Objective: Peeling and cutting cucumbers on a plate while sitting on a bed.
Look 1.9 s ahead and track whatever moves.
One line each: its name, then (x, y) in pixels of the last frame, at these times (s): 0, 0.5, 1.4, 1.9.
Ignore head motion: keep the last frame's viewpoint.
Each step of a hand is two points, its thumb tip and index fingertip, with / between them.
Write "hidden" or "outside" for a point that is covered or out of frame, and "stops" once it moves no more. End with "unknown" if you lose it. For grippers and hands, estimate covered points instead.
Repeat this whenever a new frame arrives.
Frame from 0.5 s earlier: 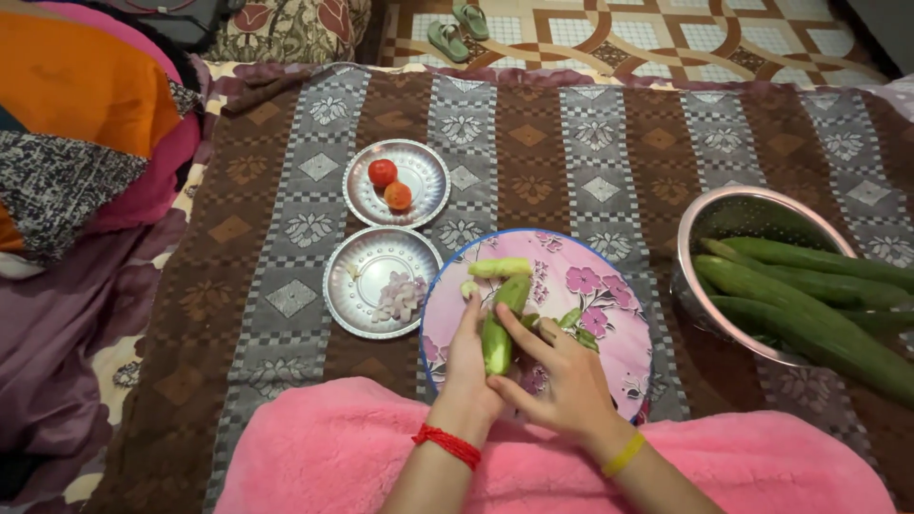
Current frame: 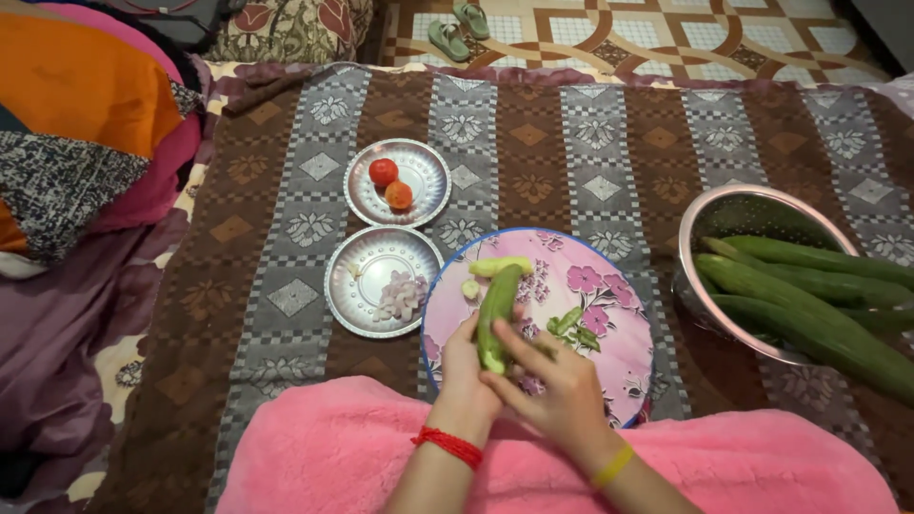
left hand: (475, 311)/(506, 304) (480, 314)/(505, 313) (460, 312)/(502, 316) (480, 316)/(486, 317)
right hand: (493, 376)/(492, 327) (501, 385)/(492, 345) (559, 333)/(550, 314) (551, 342)/(542, 321)

